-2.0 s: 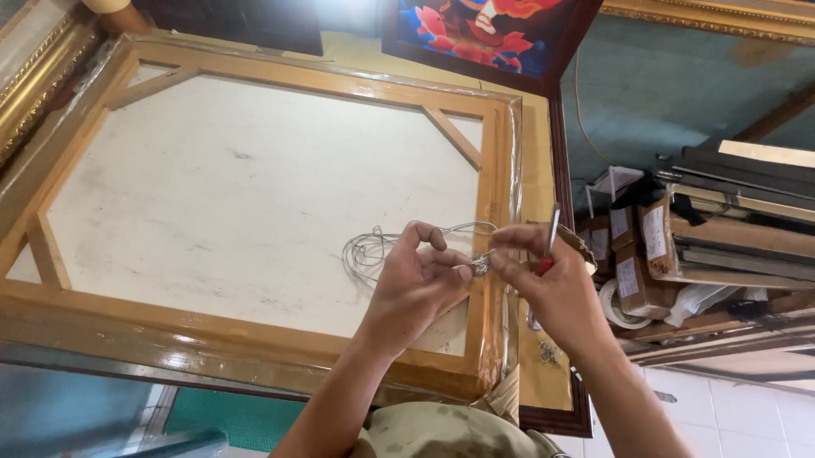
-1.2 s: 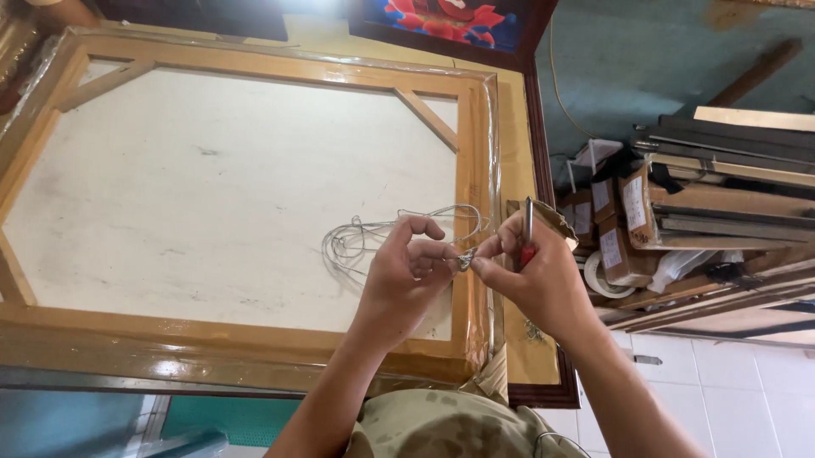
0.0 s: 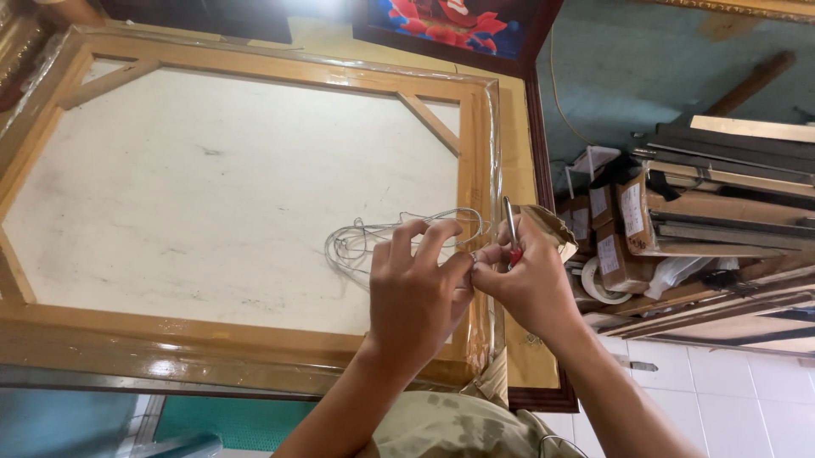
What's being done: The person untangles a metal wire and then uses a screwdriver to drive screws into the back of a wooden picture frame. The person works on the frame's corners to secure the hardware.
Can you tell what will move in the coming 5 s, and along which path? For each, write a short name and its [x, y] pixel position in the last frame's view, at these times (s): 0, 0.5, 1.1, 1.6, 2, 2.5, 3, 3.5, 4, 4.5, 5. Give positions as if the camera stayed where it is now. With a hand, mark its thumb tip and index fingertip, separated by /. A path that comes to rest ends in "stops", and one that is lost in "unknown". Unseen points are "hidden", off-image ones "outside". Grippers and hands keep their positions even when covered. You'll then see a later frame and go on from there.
tangled metal wire: [382, 242] [378, 247] [384, 244] [381, 244] [424, 244] [381, 243] [386, 246] [374, 246] [373, 247] [394, 247] [380, 246]
screwdriver with red and clear handle: [516, 253] [510, 252] [530, 257] [516, 256] [552, 242] [522, 249] [513, 256] [511, 248] [527, 247] [520, 254] [521, 250]
left hand: [474, 269]/[465, 267] [476, 251]/[458, 262] [456, 277]/[465, 262] [477, 271]/[463, 274] [442, 268]/[444, 260] [479, 261]/[470, 258] [470, 271]/[463, 270] [474, 248]/[459, 259] [476, 271]/[480, 250] [468, 263]/[470, 254] [479, 263]/[477, 263]
right hand: [478, 270]/[495, 252] [477, 268]/[494, 252] [496, 270]/[509, 245] [482, 270]/[493, 251] [523, 252]/[538, 224] [481, 263]/[494, 236] [478, 268]/[489, 242] [483, 261]/[495, 246] [497, 262]/[510, 232] [484, 263]/[491, 235] [486, 260]/[492, 238]

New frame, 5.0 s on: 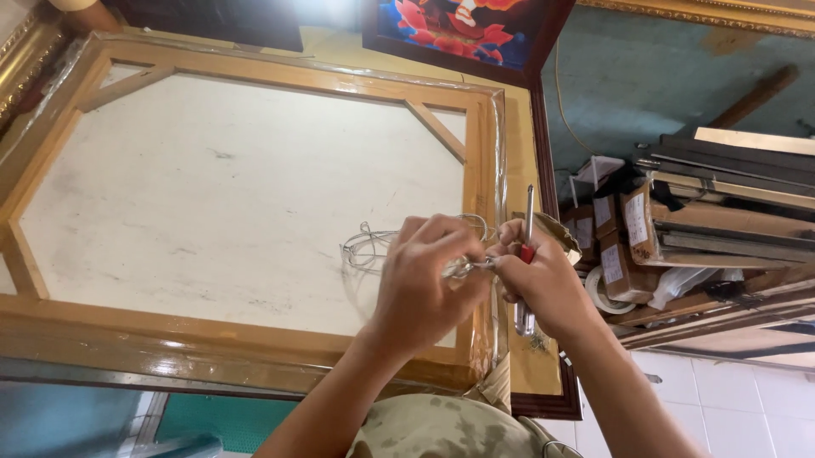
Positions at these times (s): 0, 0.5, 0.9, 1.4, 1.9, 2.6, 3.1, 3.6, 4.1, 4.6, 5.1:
tangled metal wire: [388, 249] [395, 245] [394, 242] [425, 241] [431, 244] [432, 246] [419, 252] [421, 253] [436, 254] [438, 252] [431, 250]
screwdriver with red and clear handle: [526, 256] [523, 258] [531, 254] [535, 251] [522, 253] [506, 267] [494, 277] [502, 261] [504, 263] [505, 273] [531, 268]
left hand: [486, 267]/[483, 266] [463, 266]/[466, 263] [454, 260]/[462, 265] [449, 255]/[453, 252] [457, 254]/[465, 251] [443, 273]/[455, 268] [426, 283]/[438, 270] [412, 273]/[422, 271] [370, 223]/[377, 209] [451, 285]/[439, 244] [389, 236]/[393, 232]
right hand: [492, 265]/[498, 243] [493, 271]/[479, 247] [475, 261]/[485, 239] [492, 257]/[496, 236] [481, 269]/[484, 251] [455, 269]/[457, 251] [441, 287]/[451, 272] [456, 267]/[465, 250] [481, 282]/[469, 269] [482, 256]/[471, 259] [522, 238]/[507, 237]

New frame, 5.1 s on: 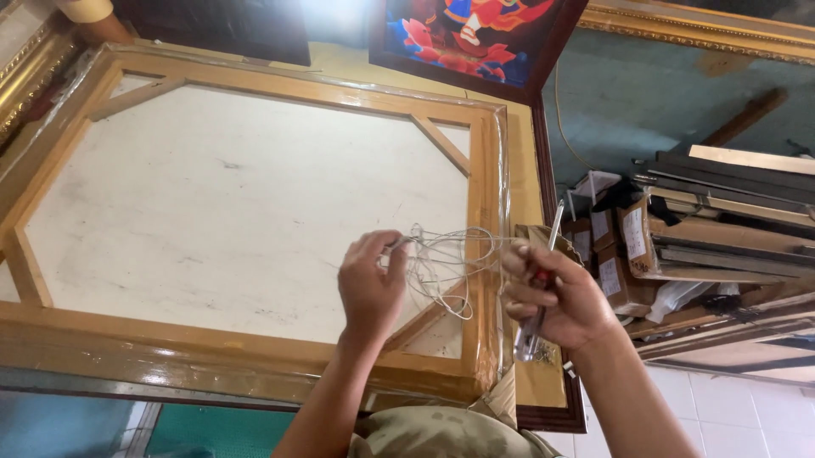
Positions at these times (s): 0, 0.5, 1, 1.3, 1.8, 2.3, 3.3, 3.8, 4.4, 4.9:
tangled metal wire: [443, 261] [441, 260] [424, 261] [418, 262] [376, 267] [348, 268] [349, 255] [348, 263] [352, 271] [355, 262]
screwdriver with red and clear handle: [542, 279] [552, 255] [551, 256] [542, 256] [421, 269] [409, 279] [377, 280] [376, 282] [409, 275] [378, 283]
left hand: [402, 246]/[406, 242] [420, 267]/[423, 264] [384, 270]/[391, 273] [370, 263]/[380, 262] [348, 272]/[355, 267] [324, 273]/[329, 269] [326, 262]/[330, 262] [323, 270]/[331, 266] [321, 271]/[322, 270] [325, 282]/[332, 281]
right hand: [534, 249]/[518, 248] [498, 252]/[503, 238] [538, 231]/[529, 235] [507, 243]/[506, 246] [372, 263]/[381, 264] [371, 262]/[373, 255] [344, 281]/[340, 266] [344, 288]/[344, 273] [380, 260]/[384, 259] [346, 286]/[347, 275]

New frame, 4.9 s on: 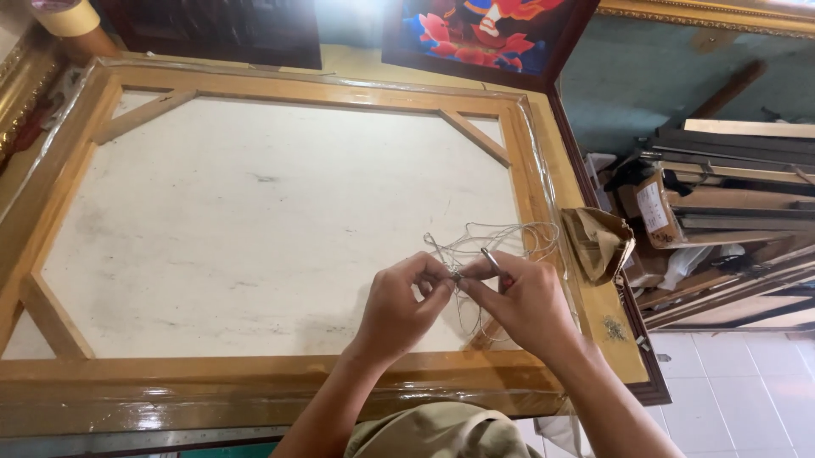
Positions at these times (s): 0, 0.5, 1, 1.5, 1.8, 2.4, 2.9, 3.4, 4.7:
tangled metal wire: [474, 258] [469, 259] [469, 259] [470, 264] [470, 258] [463, 265] [444, 257] [468, 249] [450, 263]
screwdriver with red and clear handle: [500, 276] [531, 257] [499, 267] [536, 260] [501, 276] [504, 270] [536, 263] [467, 275] [558, 235]
left hand: [448, 283]/[453, 281] [429, 272]/[436, 271] [426, 274]/[433, 270] [436, 273]/[439, 272] [441, 278]/[440, 273] [433, 280]/[436, 279] [383, 269]/[385, 269] [418, 280]/[423, 281] [401, 268]/[405, 267]
right hand: [464, 285]/[463, 272] [502, 261]/[499, 245] [476, 286]/[464, 268] [489, 271]/[487, 249] [458, 292]/[453, 266] [473, 277]/[466, 246] [531, 230]/[520, 225] [441, 277]/[431, 269] [530, 231]/[534, 209]

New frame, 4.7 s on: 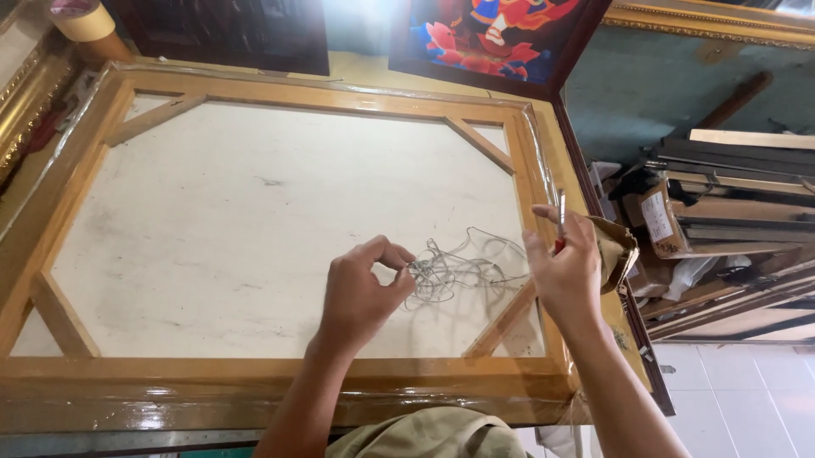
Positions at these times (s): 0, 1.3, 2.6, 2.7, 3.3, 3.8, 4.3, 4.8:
tangled metal wire: [452, 267] [457, 283] [446, 276] [446, 276] [441, 281] [451, 275] [449, 262] [461, 251]
screwdriver with red and clear handle: [560, 242] [527, 254] [491, 265] [481, 266] [476, 270] [487, 266] [525, 259] [632, 223]
left hand: [404, 271]/[408, 271] [426, 274]/[426, 288] [428, 271]/[427, 269] [430, 271]/[433, 270] [433, 275]/[433, 276] [431, 280]/[436, 282] [417, 265]/[412, 270] [384, 261]/[376, 272]
right hand: [532, 237]/[537, 215] [484, 247]/[501, 238] [442, 296]/[457, 266] [435, 286]/[444, 263] [453, 273]/[448, 252] [460, 291]/[448, 226] [529, 251]/[518, 243] [650, 213]/[645, 211]

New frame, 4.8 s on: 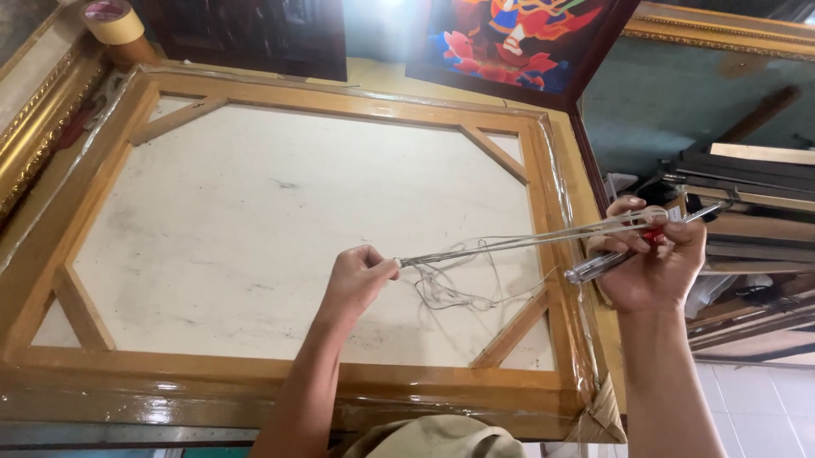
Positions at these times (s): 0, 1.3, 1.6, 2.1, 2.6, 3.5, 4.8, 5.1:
tangled metal wire: [471, 261] [491, 262] [491, 273] [489, 261] [478, 266] [473, 269] [486, 260] [485, 258]
screwdriver with red and clear handle: [647, 239] [647, 242] [559, 244] [498, 271] [493, 270] [515, 260] [507, 268] [506, 267]
left hand: [394, 267]/[386, 278] [308, 275]/[305, 282] [380, 276]/[380, 272] [434, 287]/[437, 282] [445, 283]/[448, 284] [465, 278]/[469, 263] [462, 269]/[460, 276] [463, 266]/[461, 272]
right hand: [666, 230]/[661, 228] [624, 215]/[625, 217] [520, 255]/[525, 230] [457, 289]/[456, 261] [466, 278]/[475, 256] [483, 269]/[500, 245] [476, 274]/[490, 259] [481, 275]/[492, 260]

